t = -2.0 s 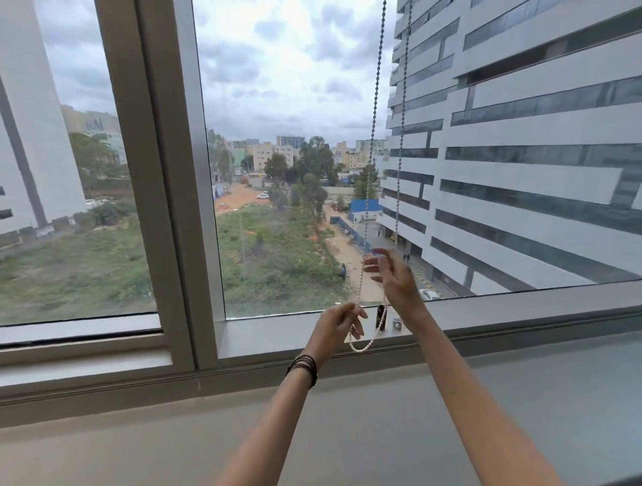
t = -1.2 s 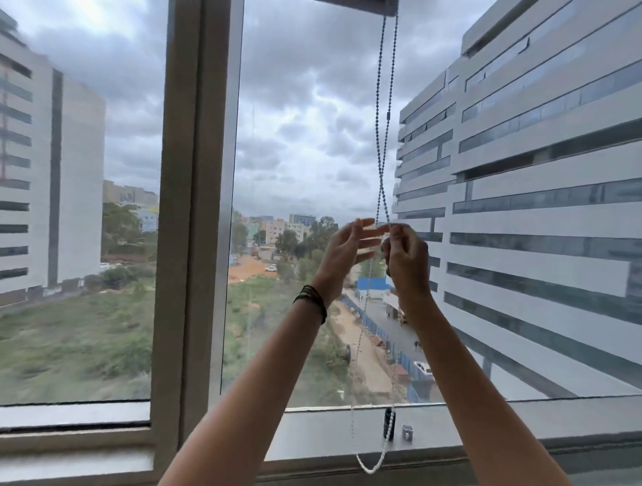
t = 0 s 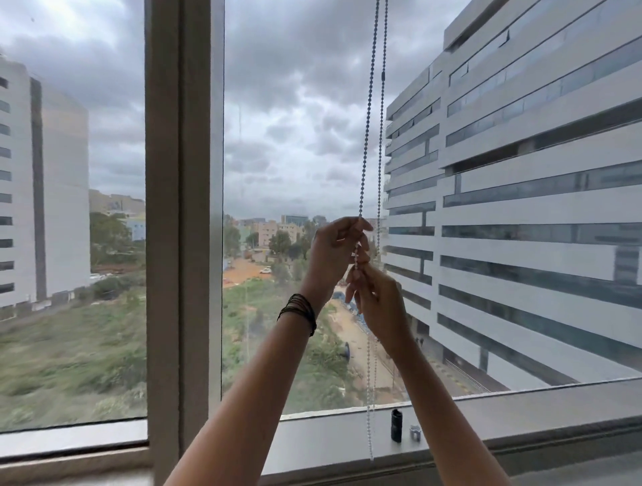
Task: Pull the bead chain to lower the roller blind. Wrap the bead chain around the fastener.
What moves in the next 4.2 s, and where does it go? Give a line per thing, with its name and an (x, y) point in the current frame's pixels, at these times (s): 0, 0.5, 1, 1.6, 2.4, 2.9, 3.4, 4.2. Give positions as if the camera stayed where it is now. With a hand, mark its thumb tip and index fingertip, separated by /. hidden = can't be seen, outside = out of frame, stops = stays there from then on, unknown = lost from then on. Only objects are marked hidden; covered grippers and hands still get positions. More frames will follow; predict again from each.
white bead chain loop: (369, 225) (372, 235) (371, 257) (372, 275) (396, 308) (392, 319) (379, 325) (371, 332)
left hand: (359, 226)/(370, 229) (360, 274)/(370, 279) (355, 318)/(366, 326) (350, 402)/(358, 410) outside (374, 466)/(385, 475) (387, 452)/(398, 453) (374, 434)/(392, 470)
right hand: (357, 267)/(350, 283) (358, 315)/(352, 329) (359, 361)/(351, 376) (358, 445)/(346, 453) outside outside (422, 461)/(412, 452) (392, 427)/(394, 412)

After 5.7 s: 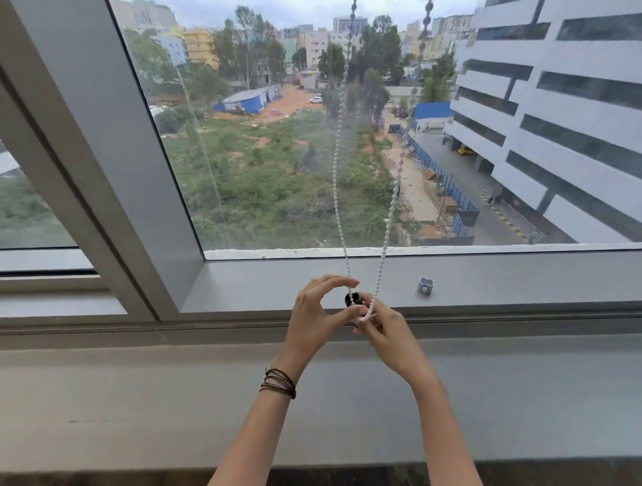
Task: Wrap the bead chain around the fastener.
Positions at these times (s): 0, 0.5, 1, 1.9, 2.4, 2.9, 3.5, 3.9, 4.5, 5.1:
white bead chain loop: (367, 180) (381, 181) (403, 176) (382, 174) (368, 159) (384, 160) (379, 157) (386, 158) (388, 156) (394, 158)
black chain fastener body: (352, 301) (353, 297) (357, 297) (335, 294) (326, 290) (334, 289) (336, 289) stops
small gray fastener cap: (425, 287) (425, 287) (425, 287) (425, 287) (416, 274) (404, 258) (343, 266) (341, 271) (346, 273) (347, 275)
left hand: (367, 306)/(360, 283) (368, 301)/(364, 284) (369, 297)/(367, 277) (349, 290)/(352, 280) (340, 285)/(344, 278) (346, 289)/(350, 279) (347, 288)/(353, 281) (349, 288)/(354, 279) (353, 288)/(358, 283) (354, 291)/(344, 271)
right hand: (356, 315)/(348, 304) (355, 311)/(363, 299) (355, 309)/(363, 299) (353, 312)/(349, 308) (427, 281)/(409, 265) (398, 264)/(400, 246) (348, 273)/(334, 256) (347, 279)/(330, 264) (349, 278)/(333, 266) (347, 280)/(336, 268)

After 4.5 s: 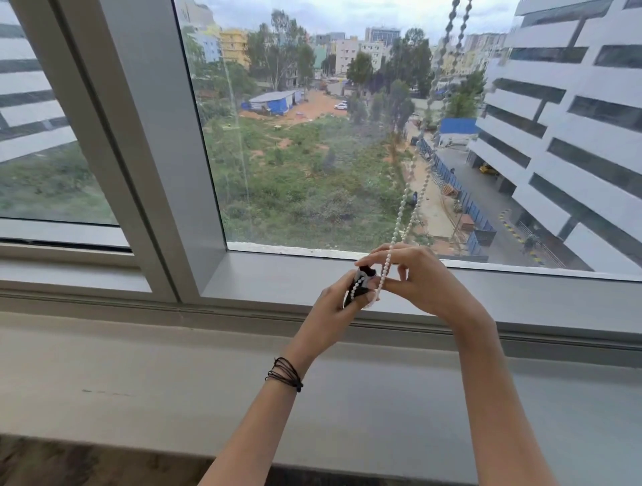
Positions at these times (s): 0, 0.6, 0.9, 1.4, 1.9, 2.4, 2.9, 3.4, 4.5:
white bead chain loop: (419, 165) (425, 167) (422, 167) (426, 167) (424, 170) (423, 169) (419, 168) (400, 160) (402, 178)
black chain fastener body: (355, 291) (355, 293) (353, 291) (352, 291) (357, 294) (354, 297) (360, 312) (369, 318) (372, 339)
small gray fastener cap: (366, 274) (367, 276) (367, 278) (367, 277) (374, 278) (367, 285) (371, 285) (373, 294) (376, 318)
left hand: (372, 290)/(377, 285) (373, 292)/(365, 272) (370, 294)/(360, 286) (369, 291)/(365, 282) (373, 294)/(374, 287) (369, 296)/(378, 290) (379, 299)/(375, 289) (381, 308)/(373, 305) (371, 325)/(375, 316)
right hand: (369, 279)/(355, 265) (368, 281)/(358, 268) (368, 284)/(359, 270) (368, 285)/(360, 270) (372, 286)/(375, 280) (367, 291)/(365, 280) (376, 288)/(369, 274) (370, 322)/(374, 287) (371, 335)/(376, 321)

